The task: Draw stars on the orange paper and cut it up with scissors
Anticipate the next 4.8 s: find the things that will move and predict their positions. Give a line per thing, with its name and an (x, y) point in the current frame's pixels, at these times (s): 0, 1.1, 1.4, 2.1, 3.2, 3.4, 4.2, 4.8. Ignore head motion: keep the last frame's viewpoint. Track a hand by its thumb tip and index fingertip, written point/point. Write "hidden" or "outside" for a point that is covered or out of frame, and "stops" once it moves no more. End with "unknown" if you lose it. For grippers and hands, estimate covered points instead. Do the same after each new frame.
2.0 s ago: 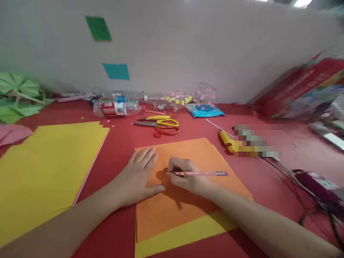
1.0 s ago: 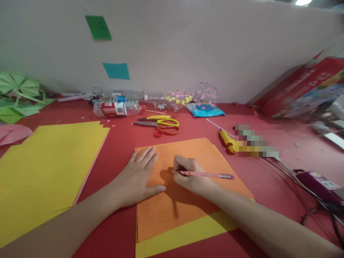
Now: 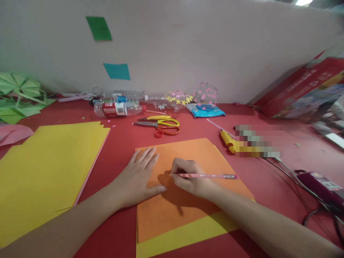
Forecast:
left hand: (166, 189)/(159, 156) (168, 195)/(162, 159) (168, 195)/(161, 159) unknown
right hand: (174, 175)/(179, 177) (176, 184)/(178, 184) (176, 181)/(178, 182) (178, 178)/(180, 178) (177, 182)/(180, 182) (175, 181)/(178, 182) (179, 181)/(179, 180) (181, 179)/(184, 179)

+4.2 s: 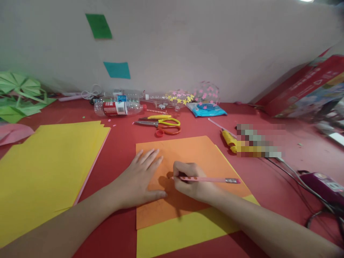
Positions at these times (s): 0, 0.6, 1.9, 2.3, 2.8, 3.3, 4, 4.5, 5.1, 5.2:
pink pencil: (205, 179) (208, 177) (208, 163) (204, 177) (202, 179) (204, 179) (206, 178) (205, 177) (201, 185) (200, 185)
orange paper sheet: (185, 175) (185, 175) (184, 174) (183, 168) stops
right hand: (180, 181)/(180, 180) (182, 180)/(185, 179) (178, 163)/(182, 171) (179, 186)/(179, 184) (178, 189)/(180, 189) (178, 182)/(180, 182) (183, 186)/(185, 185) (183, 188)/(186, 185) (175, 187)/(178, 189) (175, 187)/(177, 189)

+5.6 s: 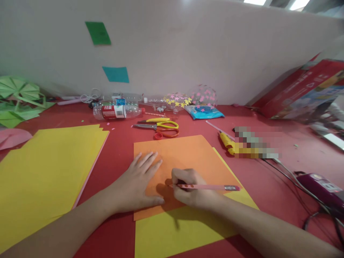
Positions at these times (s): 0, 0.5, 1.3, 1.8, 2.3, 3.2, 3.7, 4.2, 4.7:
pink pencil: (204, 187) (208, 189) (205, 196) (217, 174) (206, 192) (209, 192) stops
right hand: (179, 190)/(180, 189) (180, 189)/(182, 190) (176, 195)/(181, 200) (182, 180)/(181, 178) (179, 201)/(180, 199) (178, 196)/(181, 196) (182, 198)/(183, 197) (185, 200)/(186, 199) (183, 201)/(184, 200)

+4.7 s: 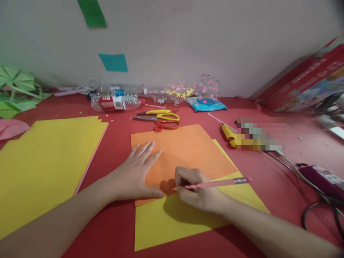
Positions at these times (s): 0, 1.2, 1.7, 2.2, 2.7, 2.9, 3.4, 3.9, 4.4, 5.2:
pink pencil: (211, 184) (214, 194) (216, 191) (215, 202) (212, 195) (212, 196) (212, 198) (208, 168) (196, 170) (198, 151)
orange paper sheet: (179, 159) (179, 159) (179, 159) (179, 159) (179, 159) (179, 159) (179, 159) (181, 166) (180, 168) (184, 185)
right hand: (183, 191)/(184, 190) (182, 190)/(183, 190) (184, 188)/(186, 188) (182, 197)/(183, 198) (180, 196)/(182, 196) (180, 195)/(181, 196) (180, 197)/(181, 199) (187, 152)/(180, 150) (181, 160)/(178, 151) unknown

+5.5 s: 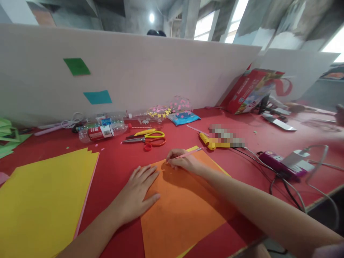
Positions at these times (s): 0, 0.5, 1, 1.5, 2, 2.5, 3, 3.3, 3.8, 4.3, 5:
pink pencil: (184, 156) (189, 155) (191, 157) (189, 157) (189, 156) (190, 155) (189, 154) (190, 154) (188, 157) (187, 159) (192, 156)
right hand: (171, 162)/(169, 161) (174, 161)/(176, 162) (174, 164)/(175, 163) (175, 163)/(175, 163) (174, 164)/(175, 163) (175, 161)/(176, 161) (176, 161)/(178, 161) (177, 161)/(179, 162) (174, 163)/(175, 162) (173, 162)/(175, 162) (176, 161)/(178, 161)

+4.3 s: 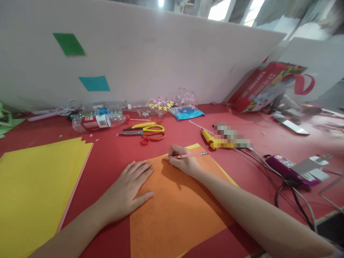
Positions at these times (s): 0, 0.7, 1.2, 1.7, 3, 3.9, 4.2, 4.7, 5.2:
pink pencil: (186, 156) (192, 154) (187, 158) (194, 144) (186, 158) (189, 156) (190, 156) (187, 161) (185, 163)
right hand: (170, 159)/(172, 159) (174, 158)/(176, 158) (171, 162)/(174, 163) (175, 149)/(176, 151) (170, 163)/(172, 164) (172, 163)/(175, 164) (172, 164)/(176, 164) (170, 165)/(172, 166) (169, 165)/(172, 166)

